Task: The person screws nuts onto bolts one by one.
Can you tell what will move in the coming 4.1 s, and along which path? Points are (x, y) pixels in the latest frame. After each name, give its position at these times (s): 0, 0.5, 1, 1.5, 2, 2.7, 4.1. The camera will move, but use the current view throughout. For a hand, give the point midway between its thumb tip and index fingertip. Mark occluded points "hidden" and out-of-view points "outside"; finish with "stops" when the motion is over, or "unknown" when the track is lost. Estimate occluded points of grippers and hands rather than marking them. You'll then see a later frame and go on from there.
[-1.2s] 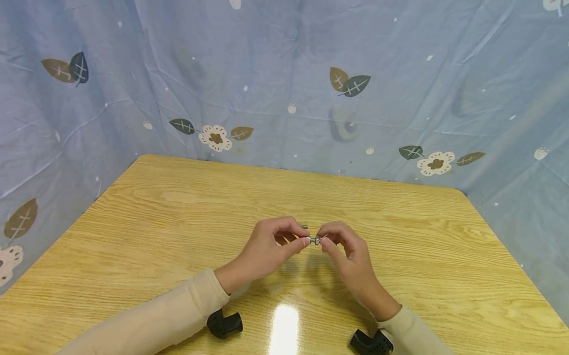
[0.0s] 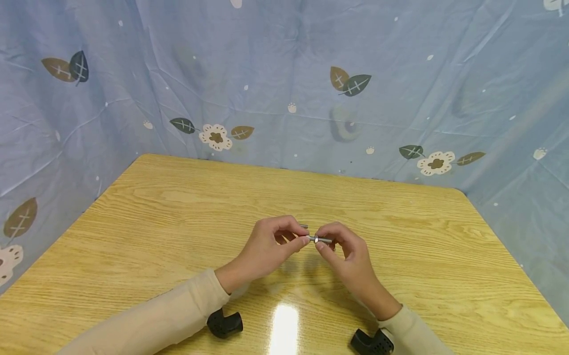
silver hex nut: (317, 240) (316, 240) (317, 241) (316, 239) (316, 241) (310, 232) (306, 234)

